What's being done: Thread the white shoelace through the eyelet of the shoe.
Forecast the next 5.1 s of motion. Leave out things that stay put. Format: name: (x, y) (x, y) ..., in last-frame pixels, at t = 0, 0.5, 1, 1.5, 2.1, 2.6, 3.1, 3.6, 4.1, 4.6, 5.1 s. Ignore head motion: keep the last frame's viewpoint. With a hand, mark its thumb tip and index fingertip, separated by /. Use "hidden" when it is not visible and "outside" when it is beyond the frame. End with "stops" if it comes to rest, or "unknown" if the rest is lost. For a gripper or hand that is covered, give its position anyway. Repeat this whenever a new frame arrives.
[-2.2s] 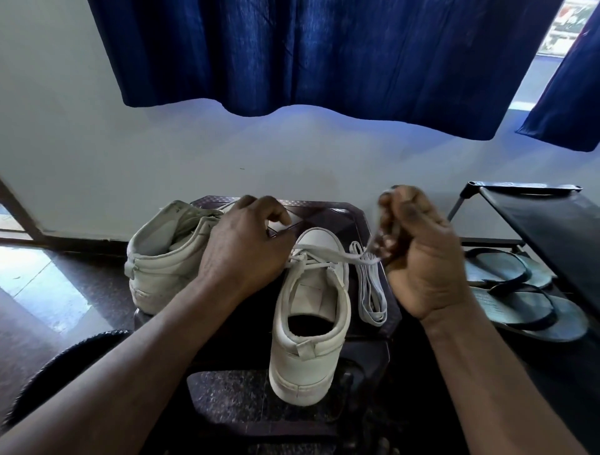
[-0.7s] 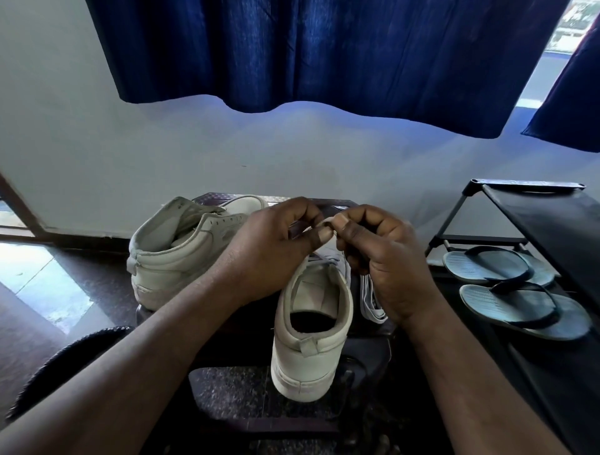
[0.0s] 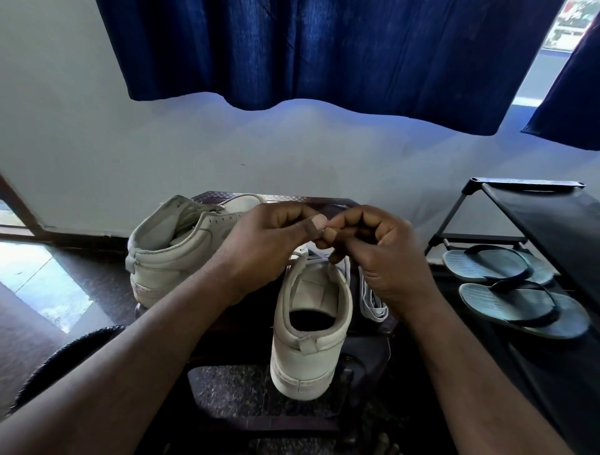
white sneaker: (312, 313) (312, 313) (326, 308) (325, 305) (308, 307) stops
white shoelace: (321, 240) (320, 252) (334, 251) (335, 249) (331, 248) (340, 249) (325, 248) (353, 244) (325, 246) (320, 246) (316, 247)
left hand: (318, 222)/(327, 230) (322, 235)/(315, 248) (325, 249)/(312, 260) (333, 243)/(326, 256) (326, 243)/(318, 256) (322, 246)/(313, 258) (320, 243)/(306, 257) (323, 244)/(309, 257) (320, 239)/(308, 252) (320, 235)/(305, 255) (317, 225)/(295, 250)
right hand: (328, 234)/(332, 232) (327, 221)/(336, 235) (341, 251)/(345, 261) (347, 248)/(341, 256) (329, 253)/(328, 252) (358, 239)/(358, 249) (332, 248)/(332, 254) (398, 226)/(402, 235) (329, 249)/(331, 253) (328, 249)/(329, 250) (335, 258)/(332, 248)

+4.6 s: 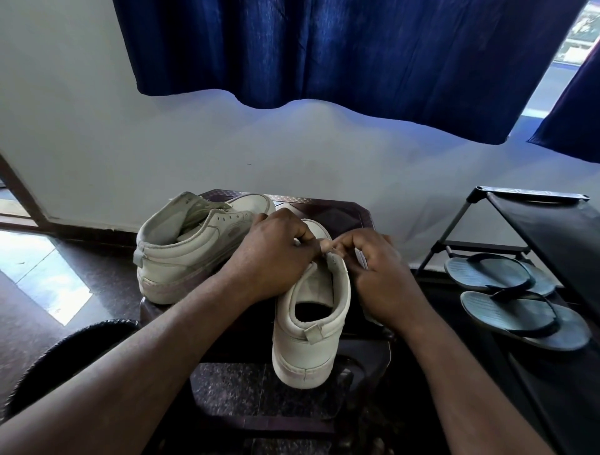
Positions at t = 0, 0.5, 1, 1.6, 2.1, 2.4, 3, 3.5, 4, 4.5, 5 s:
white shoelace: (326, 248) (322, 248) (317, 249) (300, 250) (326, 251) (325, 250) (326, 250) (333, 253) (318, 251) stops
left hand: (327, 237)/(311, 256) (324, 227)/(301, 251) (322, 222)/(295, 246) (318, 210)/(309, 238) (321, 234)/(307, 252) (322, 236)/(307, 253) (316, 240)/(308, 251) (308, 242)/(286, 263) (299, 246)/(277, 263) (295, 246)/(277, 260) (303, 246)/(278, 268)
right hand: (334, 251)/(334, 252) (340, 260)/(337, 250) (344, 260)/(348, 257) (342, 265)/(340, 256) (344, 264)/(345, 258) (338, 262)/(336, 257) (342, 253)/(336, 247) (351, 256)/(340, 262) (329, 250)/(331, 262) (342, 255)/(343, 255) (329, 239)/(324, 268)

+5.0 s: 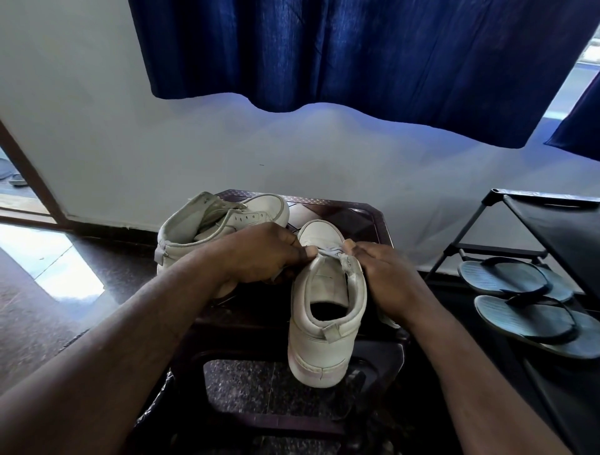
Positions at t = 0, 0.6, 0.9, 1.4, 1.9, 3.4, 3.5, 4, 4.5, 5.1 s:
white shoelace: (330, 252) (330, 252) (330, 252) (327, 254) (336, 256) (368, 210) (370, 212) (367, 221) (365, 219) (368, 224)
left hand: (318, 247)/(293, 268) (309, 252)/(297, 262) (310, 253)/(298, 261) (294, 251)/(295, 253) (297, 252)/(290, 260) (356, 206)/(360, 221) (365, 210)/(367, 224) (362, 220)/(363, 226) (353, 219)/(356, 220) (364, 227)/(367, 226)
right hand: (343, 240)/(339, 269) (349, 250)/(357, 269) (349, 249)/(357, 267) (351, 257)/(362, 274) (362, 249)/(370, 271) (381, 212)/(378, 233) (381, 213)/(375, 234) (378, 218)/(374, 234) stops

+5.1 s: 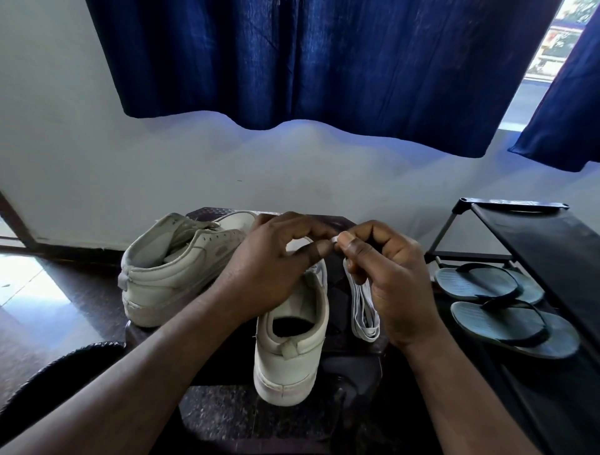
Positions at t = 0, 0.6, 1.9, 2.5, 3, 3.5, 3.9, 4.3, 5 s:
white shoelace: (334, 240) (329, 242) (329, 252) (288, 262) (281, 266) (281, 264) (278, 262) (278, 268) (269, 269)
left hand: (330, 244)/(334, 242) (325, 244)/(319, 254) (315, 251)/(305, 243) (274, 261)/(254, 282) (264, 266)/(246, 284) (276, 262)/(261, 282) (277, 271)/(280, 280) (245, 285)/(247, 295) (240, 294)/(240, 293)
right hand: (344, 238)/(340, 251) (343, 240)/(337, 252) (341, 234)/(344, 232) (297, 261)/(296, 256) (287, 266)/(289, 268) (282, 272)/(290, 266) (281, 274)/(290, 269) (297, 260)/(297, 253) (304, 291)/(292, 278)

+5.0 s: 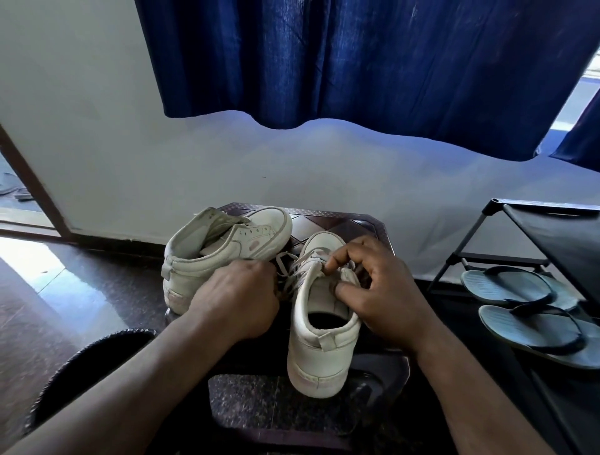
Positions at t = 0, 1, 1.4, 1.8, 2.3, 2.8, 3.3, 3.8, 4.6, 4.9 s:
white shoelace: (302, 265) (347, 251) (353, 256) (346, 251) (346, 249) (346, 252) (344, 250) (338, 255) (335, 259) (331, 258)
left hand: (272, 288)/(271, 287) (280, 282)/(269, 288) (313, 262)/(311, 273) (277, 287)/(266, 294) (310, 266)/(304, 280) (314, 258)/(309, 274) (314, 260)/(306, 280) (271, 288)/(261, 294) (273, 291)/(265, 295) (312, 257)/(304, 271)
right hand: (337, 288)/(326, 274) (421, 205)/(413, 218) (402, 212)/(396, 217) (396, 216)/(386, 226) (396, 212)/(389, 222) (399, 209)/(389, 220) (394, 210)/(381, 218) (388, 212)/(377, 232) (358, 236)/(355, 229) (350, 236)/(347, 233)

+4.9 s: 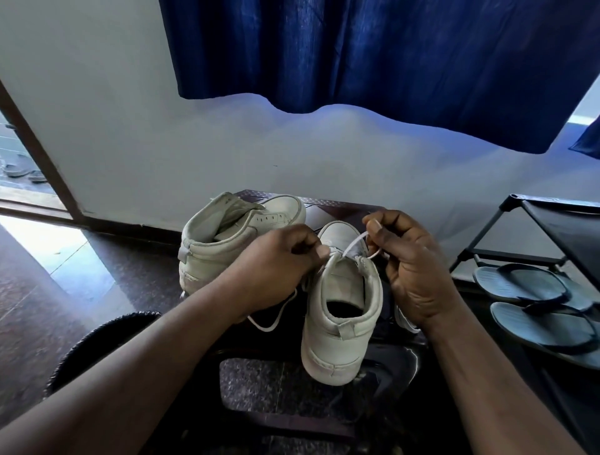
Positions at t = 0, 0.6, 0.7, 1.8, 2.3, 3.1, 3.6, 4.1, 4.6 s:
white shoelace: (349, 247) (341, 255) (342, 254) (327, 238) (354, 230) (398, 234) (366, 239) (389, 243) (381, 215)
left hand: (329, 246)/(322, 259) (325, 249)/(320, 262) (330, 255)/(322, 271) (335, 209)/(327, 203) (343, 228)/(341, 221) (371, 238)/(353, 251) (365, 233)/(362, 245) (348, 217)/(353, 229) (375, 219)/(371, 229)
right hand: (369, 226)/(367, 223) (356, 233)/(357, 233) (357, 236)/(355, 237) (348, 232)/(345, 227) (376, 222)/(377, 221) (489, 207)/(491, 213) (373, 221)/(359, 252) (460, 197)/(447, 206) (413, 211)/(400, 224)

